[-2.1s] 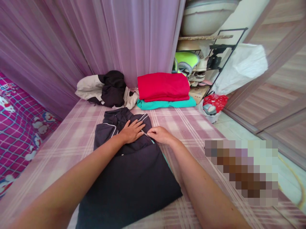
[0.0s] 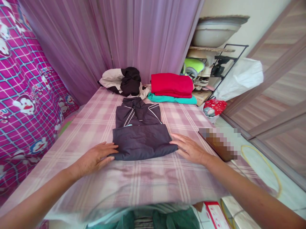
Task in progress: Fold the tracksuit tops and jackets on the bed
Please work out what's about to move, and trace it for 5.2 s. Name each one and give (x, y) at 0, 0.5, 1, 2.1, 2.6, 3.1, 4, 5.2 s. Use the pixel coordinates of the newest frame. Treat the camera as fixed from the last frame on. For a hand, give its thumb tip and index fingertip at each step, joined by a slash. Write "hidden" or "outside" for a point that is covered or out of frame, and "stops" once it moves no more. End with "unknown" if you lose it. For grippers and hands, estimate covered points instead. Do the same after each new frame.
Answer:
dark grey tracksuit top with white piping: (141, 135) (139, 131) (138, 124) (138, 124) (145, 99) (169, 77) stops
black and white hooded jacket: (124, 82) (124, 82) (124, 82) (124, 82) (124, 82) (124, 82) (126, 83) (120, 98)
left hand: (113, 158)/(118, 154) (104, 117)/(106, 126) (123, 113)/(120, 107) (117, 124)/(115, 128) (132, 94)/(130, 93) (146, 89)/(142, 87) (131, 89)/(128, 87) (106, 115)/(107, 112)
right hand: (176, 149)/(169, 144) (175, 118)/(175, 127) (154, 114)/(157, 108) (159, 127)/(161, 128) (163, 99)/(163, 98) (182, 88)/(187, 83) (163, 114)/(159, 113) (145, 121)/(146, 113)

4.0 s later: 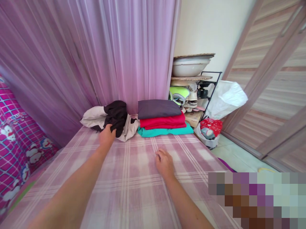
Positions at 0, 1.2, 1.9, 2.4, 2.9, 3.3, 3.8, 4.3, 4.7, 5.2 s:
black and white hooded jacket: (111, 121) (96, 153) (109, 162) (111, 154) (112, 164) (96, 192) (90, 197) (94, 197) (101, 190) (99, 190)
left hand: (115, 130)/(113, 127) (73, 187)/(78, 177) (66, 207)/(70, 192) (88, 153)/(82, 145) (98, 195)/(94, 197) outside/(105, 213) outside/(117, 221) outside/(96, 220) outside/(59, 209) outside/(34, 226)
right hand: (159, 156)/(154, 154) (135, 179)/(136, 163) (170, 152)/(165, 147) (145, 190)/(139, 191) (185, 164)/(171, 158) outside/(130, 186) (140, 175)/(144, 163) (145, 184)/(143, 177) (167, 186)/(161, 167) (176, 172)/(172, 167)

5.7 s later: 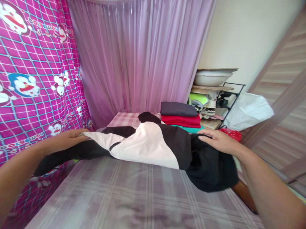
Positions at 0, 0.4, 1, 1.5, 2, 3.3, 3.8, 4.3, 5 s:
black and white hooded jacket: (143, 145) (137, 127) (142, 135) (141, 123) (140, 126) (141, 154) stops
left hand: (90, 137)/(93, 138) (114, 98)/(112, 93) (125, 151)/(128, 145) (125, 115)/(126, 110) (126, 134)/(130, 126) (123, 154)/(123, 153) (125, 161)/(126, 150) (123, 157)/(125, 151) (114, 154)/(118, 152)
right hand: (197, 138)/(193, 137) (190, 105)/(190, 103) (176, 153)/(177, 153) (173, 113)/(175, 111) (164, 139)/(168, 135) (183, 127)/(185, 126) (195, 128)/(191, 125) unknown

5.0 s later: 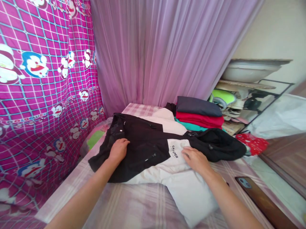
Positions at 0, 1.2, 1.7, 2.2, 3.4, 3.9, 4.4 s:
black and white hooded jacket: (155, 149) (153, 151) (154, 149) (153, 154) (149, 152) (151, 151) (152, 149)
right hand: (184, 154)/(181, 154) (189, 128)/(186, 126) (190, 143)/(191, 141) unknown

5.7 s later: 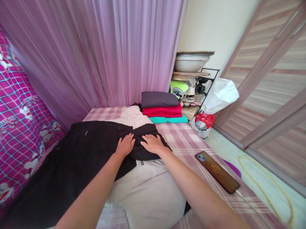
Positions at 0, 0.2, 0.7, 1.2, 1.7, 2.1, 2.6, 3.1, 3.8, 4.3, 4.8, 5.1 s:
black and white hooded jacket: (110, 165) (109, 164) (109, 164) (111, 160) (104, 171) (96, 165) (98, 163) (101, 169) (106, 159) (112, 157) (120, 147) (119, 143)
left hand: (134, 140)/(135, 135) (134, 141)/(134, 136) (135, 140)/(135, 136) (122, 158)/(122, 148) (125, 210)/(131, 185) (132, 181)/(133, 164) (129, 156)/(130, 153) (127, 169)/(129, 146) (131, 133)/(133, 132) (113, 168)/(116, 160) (47, 175)/(51, 164) (65, 162)/(70, 153)
right hand: (141, 142)/(141, 138) (142, 130)/(142, 124) (143, 138)/(144, 132) (181, 180)/(178, 182) (183, 186)/(178, 184) (160, 141)/(159, 145) (168, 165)/(167, 147) (169, 139)/(168, 128) (160, 150)/(159, 128) (154, 136)/(152, 133) unknown

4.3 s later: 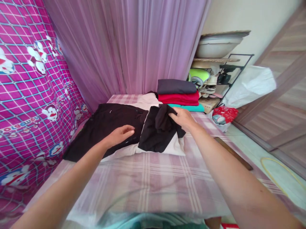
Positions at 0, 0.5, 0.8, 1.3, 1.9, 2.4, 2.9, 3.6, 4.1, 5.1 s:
black and white hooded jacket: (131, 128) (137, 124) (136, 121) (136, 124) (135, 129) (134, 130) (133, 130) (130, 128) (132, 128) (139, 125)
left hand: (134, 132)/(135, 130) (88, 133)/(89, 128) (96, 129)/(99, 125) (99, 127)/(100, 126) (102, 135)/(96, 139) (101, 136)/(97, 139) (99, 136)/(95, 141) (146, 133)/(147, 126) (147, 128)/(146, 128) (151, 103)/(152, 102)

